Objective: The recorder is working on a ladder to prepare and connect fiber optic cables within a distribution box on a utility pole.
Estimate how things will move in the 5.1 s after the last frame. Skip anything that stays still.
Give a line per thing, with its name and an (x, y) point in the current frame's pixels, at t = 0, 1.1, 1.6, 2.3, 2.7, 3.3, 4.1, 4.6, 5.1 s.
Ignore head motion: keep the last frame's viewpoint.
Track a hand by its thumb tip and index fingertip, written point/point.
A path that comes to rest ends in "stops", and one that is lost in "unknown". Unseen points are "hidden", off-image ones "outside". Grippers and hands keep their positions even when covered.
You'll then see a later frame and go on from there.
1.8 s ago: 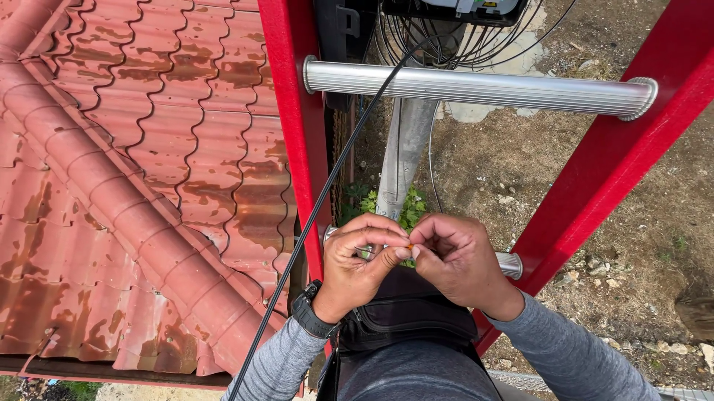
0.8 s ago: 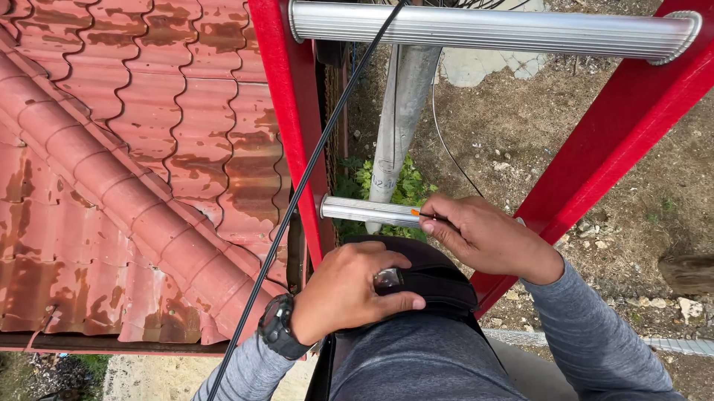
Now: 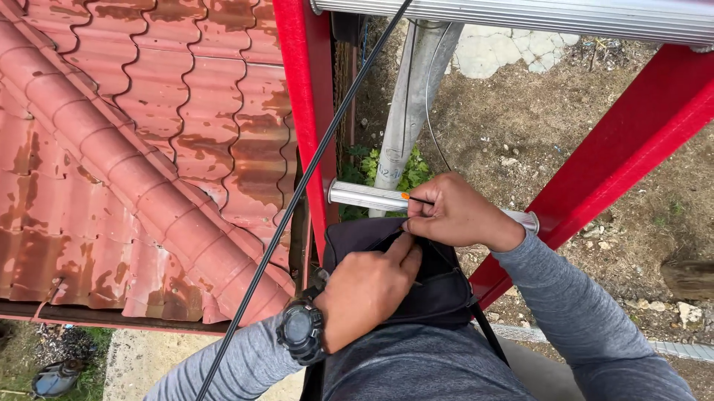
thin black fiber cable with orange tip: (407, 196) (445, 209) (476, 195) (451, 192) (423, 197) (425, 203) (424, 197) (455, 188) (432, 220)
orange plastic fiber holder: hidden (405, 225) (422, 203) (402, 188) (403, 183) (405, 190) (409, 193) (440, 181) (417, 218)
left hand: (406, 279)/(406, 266) (411, 236)/(405, 208) (408, 212)/(408, 205) (398, 189)/(395, 170) (402, 192)/(399, 170) (402, 195)/(400, 180) (413, 197)/(410, 186) (422, 299)/(413, 256) (387, 267)/(382, 246)
right hand: (409, 228)/(425, 226) (418, 241)/(411, 201) (433, 207)/(422, 195) (454, 208)/(457, 197) (432, 212)/(443, 204) (424, 213)/(434, 206) (417, 203)/(423, 195) (449, 204)/(433, 204) (418, 246)/(427, 237)

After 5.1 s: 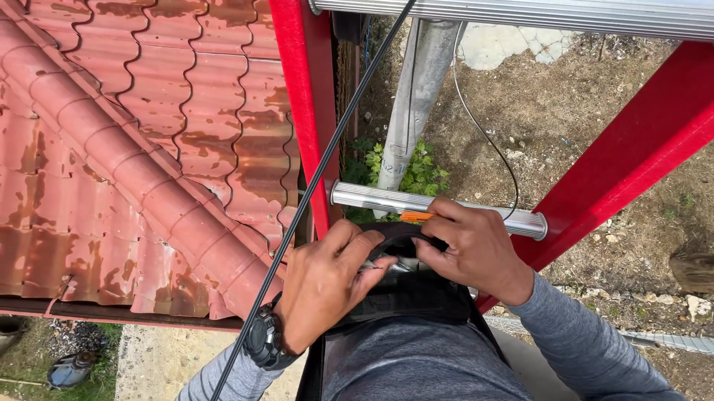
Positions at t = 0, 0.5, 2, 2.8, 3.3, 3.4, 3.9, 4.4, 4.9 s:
thin black fiber cable with orange tip: (433, 218) (431, 208) (428, 218) (452, 200) (491, 171) (487, 169) (456, 173) (468, 217) (455, 214)
orange plastic fiber holder: (417, 216) (412, 211) (412, 220) (439, 196) (481, 166) (469, 182) (442, 162) (443, 217) (432, 217)
black metal fiber cleaver: hidden hidden hidden (401, 258) (427, 198) (421, 198) (408, 209) (399, 209) (408, 215)
left hand: (387, 267)/(381, 246) (396, 304)/(395, 284) (389, 321)/(380, 310) (396, 277)/(395, 220) (410, 212)/(413, 171) (397, 190)/(424, 166) (379, 172)/(424, 166) (365, 164)/(416, 174) (383, 171)/(427, 184)
right hand: (419, 245)/(428, 236) (421, 237)/(430, 229) (418, 249)/(436, 241) (435, 249)/(433, 221) (416, 221)/(459, 170) (408, 226)/(449, 177) (409, 246)/(416, 181) (448, 227)/(443, 214) (430, 223)/(440, 200)

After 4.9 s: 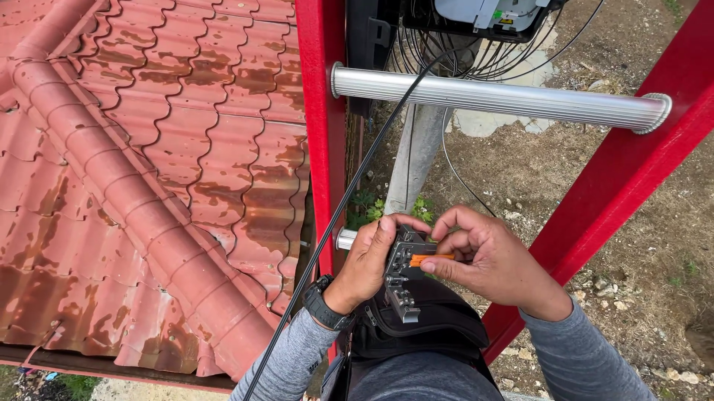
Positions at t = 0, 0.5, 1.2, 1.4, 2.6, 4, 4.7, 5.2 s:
thin black fiber cable with orange tip: (450, 257) (453, 249) (465, 242) (465, 243) (468, 245) (457, 243) (460, 300) (448, 263)
orange plastic fiber holder: (430, 260) (432, 250) (440, 245) (440, 245) (443, 247) (433, 244) (448, 305) (438, 264)
black metal fiber cleaver: (408, 256) (411, 247) (419, 243) (419, 244) (421, 246) (414, 246) (370, 271) (409, 305)
left hand: (387, 217)/(425, 230) (376, 215)/(403, 216) (407, 252)/(413, 208) (405, 262)/(416, 208) (399, 269)/(409, 202) (423, 311)/(407, 202) (380, 285)/(372, 250) (402, 328)/(412, 300)
right hand: (428, 265)/(436, 244) (427, 253)/(422, 242) (434, 252)/(431, 243) (434, 253)/(430, 242) (436, 255)/(434, 247) (425, 250)/(424, 241) (452, 346)/(448, 305) (428, 278)/(432, 274)

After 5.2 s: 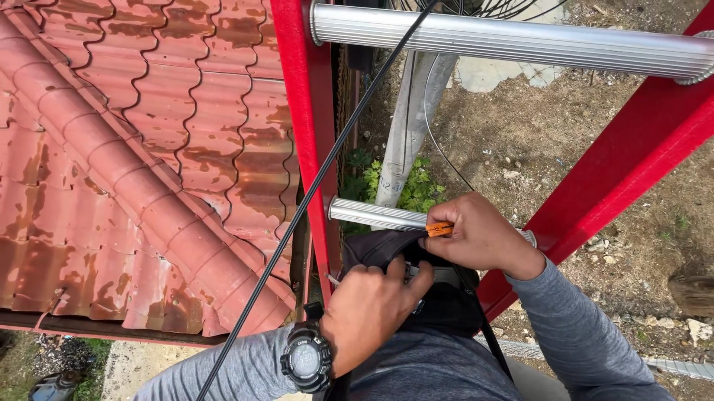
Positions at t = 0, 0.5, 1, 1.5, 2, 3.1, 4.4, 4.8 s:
thin black fiber cable with orange tip: (450, 227) (462, 239) (457, 239) (458, 222) (460, 206) (481, 184) (487, 182) (436, 216)
orange plastic fiber holder: (438, 229) (450, 240) (456, 241) (457, 221) (459, 203) (410, 202) hidden (412, 271)
left hand: (401, 296)/(412, 268) (391, 257)/(384, 276) (353, 221)/(381, 227) (307, 268)/(311, 267) (233, 241)/(209, 237) (413, 208)/(409, 190) (431, 293)/(435, 290) (403, 276)/(409, 271)
right hand: (428, 244)/(432, 240) (429, 271)/(439, 256) (423, 241)/(420, 231) (473, 201)/(476, 201) (467, 215)/(465, 199) (489, 204)/(488, 202) (501, 202)/(498, 208) (460, 231)/(466, 230)

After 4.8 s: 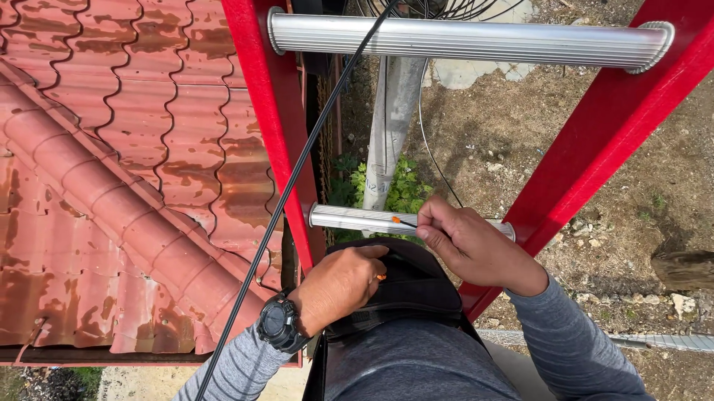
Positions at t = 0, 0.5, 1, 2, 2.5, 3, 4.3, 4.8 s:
thin black fiber cable with orange tip: (397, 219) (384, 242) (404, 228) (400, 200) (397, 205) (396, 206) (410, 193) (385, 209)
orange plastic fiber holder: (380, 276) (365, 284) (362, 291) (357, 305) (356, 306) (358, 302) hidden (336, 307)
left hand: (371, 281)/(378, 276) (359, 291)/(361, 287) (367, 295)/(363, 292) (348, 312)/(356, 308) (346, 318)/(361, 308) (346, 315)/(362, 302) (352, 318)/(353, 304) (335, 327)/(339, 311)
right hand: (421, 233)/(427, 231) (395, 268)/(402, 258) (404, 257)/(414, 255) (395, 240)/(403, 241) (394, 245)/(405, 245) (394, 245)/(405, 245) (405, 235)/(410, 232) (379, 250)/(389, 248)

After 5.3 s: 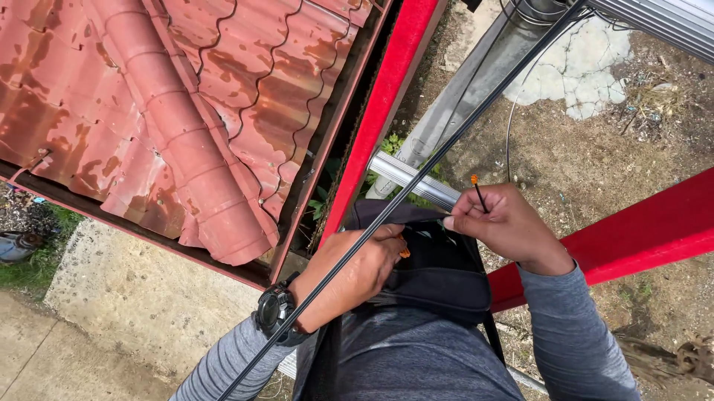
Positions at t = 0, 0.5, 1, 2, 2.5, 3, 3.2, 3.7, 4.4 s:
thin black fiber cable with orange tip: (474, 180) (478, 177) (484, 192) (470, 217) (534, 210) (536, 220) (530, 222) (533, 211) (479, 209)
green and white fiber connector: hidden hidden hidden hidden (464, 249) (468, 209) (465, 201) (458, 185) (448, 185)
left hand: (391, 256)/(401, 245) (396, 303)/(405, 262) (411, 230)/(414, 215) (389, 269)/(394, 266) (465, 260)/(467, 257) (467, 214)/(474, 196) (469, 204)/(477, 195) (447, 179)/(460, 172) (430, 170)/(439, 168)
right hand: (449, 223)/(457, 226) (450, 221)/(458, 227) (447, 238)/(457, 230) (443, 245)/(458, 250) (478, 249)/(477, 235) (479, 226)/(485, 220) (474, 226)/(481, 216) (539, 226)/(531, 216) (488, 225)/(504, 216)

